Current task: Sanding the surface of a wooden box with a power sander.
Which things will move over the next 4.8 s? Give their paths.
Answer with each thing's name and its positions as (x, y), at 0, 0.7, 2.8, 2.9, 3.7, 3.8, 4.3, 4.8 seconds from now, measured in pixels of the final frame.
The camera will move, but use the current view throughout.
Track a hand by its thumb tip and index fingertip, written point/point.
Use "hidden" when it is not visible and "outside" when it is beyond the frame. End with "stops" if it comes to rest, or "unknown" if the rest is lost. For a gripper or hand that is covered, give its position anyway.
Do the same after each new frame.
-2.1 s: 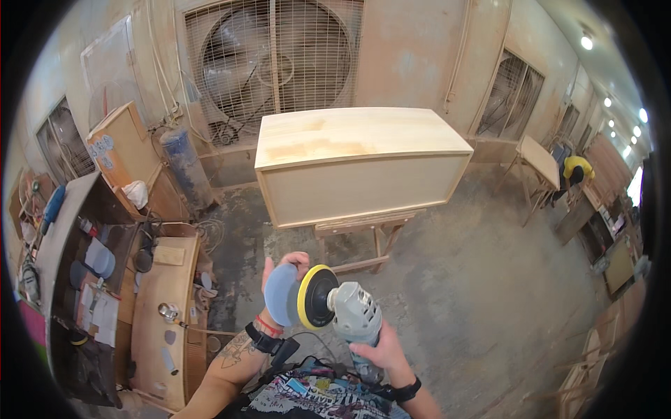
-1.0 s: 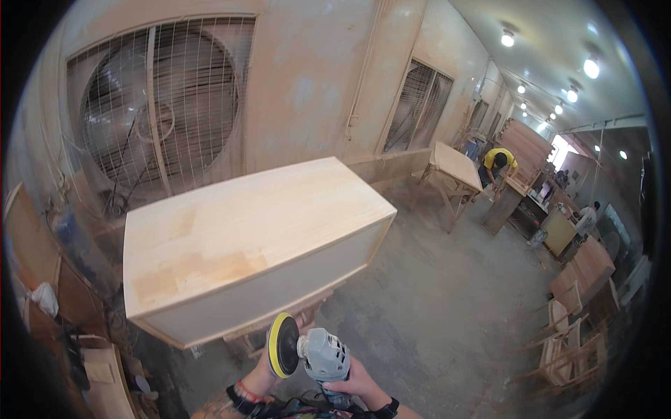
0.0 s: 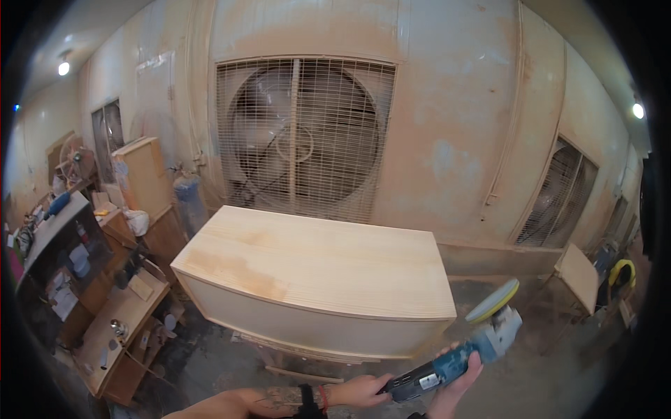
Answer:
teal and gray power sander with yellow pad: (470, 354) (447, 266) (290, 231) (295, 228) (447, 258) (426, 250) (282, 220) (225, 226)
left hand: (384, 399)/(390, 381) (194, 290)/(186, 264) (194, 291)/(196, 281) (194, 290)/(196, 280) (190, 293)/(193, 279) (190, 294)/(195, 279) (204, 294)/(206, 277) (201, 293)/(203, 273)
right hand: (475, 352)/(468, 341) (437, 271)/(455, 270) (281, 240)/(301, 234) (287, 240)/(306, 234) (437, 266)/(455, 265) (417, 259)/(436, 255) (273, 230)/(293, 223) (217, 236)/(235, 230)

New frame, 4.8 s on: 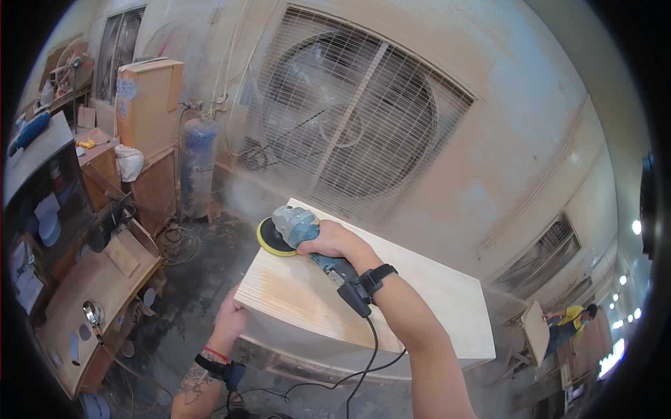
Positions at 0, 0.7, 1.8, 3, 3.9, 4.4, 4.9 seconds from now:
teal and gray power sander with yellow pad: (307, 236) (397, 271) (479, 317) (360, 267) (495, 328) (402, 256) (406, 254)
left hand: (246, 310)/(252, 283) (226, 307)/(231, 287) (226, 304)/(232, 285) (236, 306)/(243, 288) (223, 297)/(228, 279) (234, 308)/(238, 288) (239, 310)/(245, 290)
right hand: (301, 251)/(314, 241) (393, 286)/(400, 277) (476, 327)/(482, 322) (356, 287)/(366, 274) (490, 335)/(496, 331) (397, 266)/(407, 258) (400, 264)/(409, 259)

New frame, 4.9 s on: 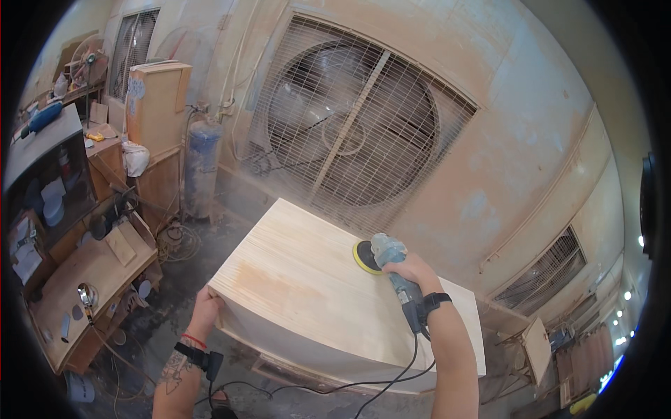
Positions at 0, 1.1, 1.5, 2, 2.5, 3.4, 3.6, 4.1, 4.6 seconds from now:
teal and gray power sander with yellow pad: (392, 260) (270, 242) (298, 213) (299, 214) (271, 249) (424, 326) (468, 342) (490, 356) (373, 282)
left hand: (220, 304)/(226, 285) (224, 302)/(230, 282) (226, 307)/(231, 286) (230, 305)/(233, 280) (225, 304)/(229, 284) (171, 268)/(179, 264) (179, 275)/(181, 262) (208, 296)/(213, 280) (221, 304)/(226, 283)
right hand: (384, 270)/(396, 265) (270, 265)/(283, 253) (290, 224)/(304, 217) (292, 225)/(307, 219) (272, 270)/(285, 258) (419, 344)/(430, 333) (462, 356)/(470, 348) (483, 368)/(489, 358) (368, 300)/(378, 285)

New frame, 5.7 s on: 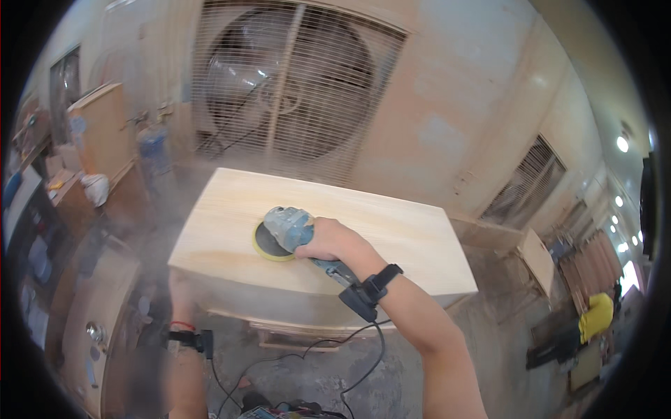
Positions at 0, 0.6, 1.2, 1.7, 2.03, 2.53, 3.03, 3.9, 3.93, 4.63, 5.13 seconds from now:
teal and gray power sander with yellow pad: (299, 234) (435, 255) (485, 277) (367, 256) (247, 227) (224, 229) (245, 237) (382, 265) (390, 263) (484, 290) (330, 263)
left hand: (188, 278)/(185, 262) (171, 277)/(169, 258) (185, 282)/(184, 263) (205, 281)/(202, 261) (213, 280)/(209, 255) (210, 281)/(206, 258) (201, 281)/(201, 261) (180, 276)/(179, 258) (179, 276)/(178, 258) (187, 281)/(187, 263) (203, 280)/(201, 262)
right hand: (298, 256)/(314, 241) (434, 273)/(441, 261) (482, 289)/(487, 280) (367, 276)/(375, 257) (246, 249)/(259, 230) (219, 251)/(240, 233) (245, 259)/(265, 244) (378, 284)/(393, 271) (386, 284)/(401, 271) (479, 303)/(486, 296) (328, 286)/(342, 264)

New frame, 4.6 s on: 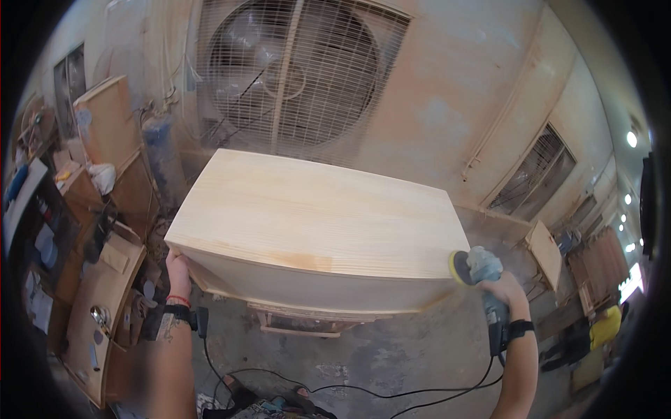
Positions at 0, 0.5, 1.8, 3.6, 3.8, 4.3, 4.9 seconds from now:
teal and gray power sander with yellow pad: (484, 273) (320, 237) (402, 250) (359, 264) (383, 271) (456, 277) (391, 256)
left hand: (185, 260)/(186, 242) (201, 259)/(199, 241) (194, 261)/(195, 247) (185, 261)/(187, 249) (184, 260)/(186, 247) (168, 251)/(171, 242) (180, 258)/(182, 247)
right hand: (479, 287)/(487, 281) (316, 260)/(333, 239) (391, 269)/(409, 257) (350, 290)/(377, 272) (379, 297)/(403, 281) (450, 294)/(464, 288) (386, 278)/(398, 261)

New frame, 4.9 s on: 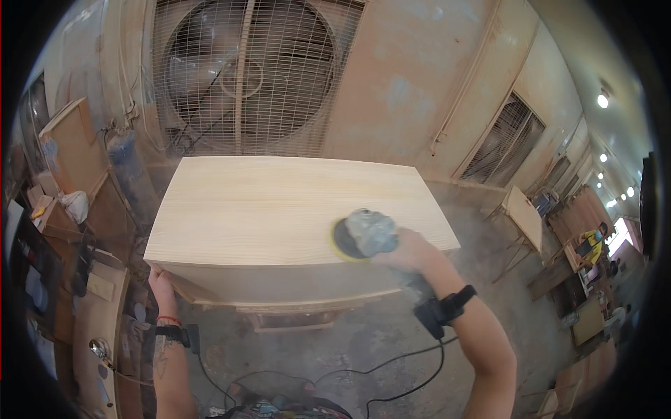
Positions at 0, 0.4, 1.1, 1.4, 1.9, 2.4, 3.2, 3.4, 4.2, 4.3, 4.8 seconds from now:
teal and gray power sander with yellow pad: (377, 238) (247, 244) (422, 235) (454, 233) (460, 241) (437, 241) (222, 230) (197, 225) (210, 154) (214, 149) (226, 140)
left hand: (166, 273)/(166, 262) (163, 273)/(166, 268) (144, 269)/(145, 262) (144, 273)/(142, 263) (144, 267)/(142, 255) (169, 269)/(169, 261) (193, 274)/(186, 252) (193, 272)/(186, 249) (197, 275)/(188, 253) stops
right hand: (376, 261)/(385, 241) (253, 268)/(264, 247) (420, 253)/(432, 241) (449, 247)/(462, 241) (456, 257)/(466, 251) (437, 259)/(442, 245) (225, 254)/(233, 228) (200, 251)/(208, 225) (208, 168)/(217, 156) (212, 161)/(222, 152) (223, 150)/(236, 143)

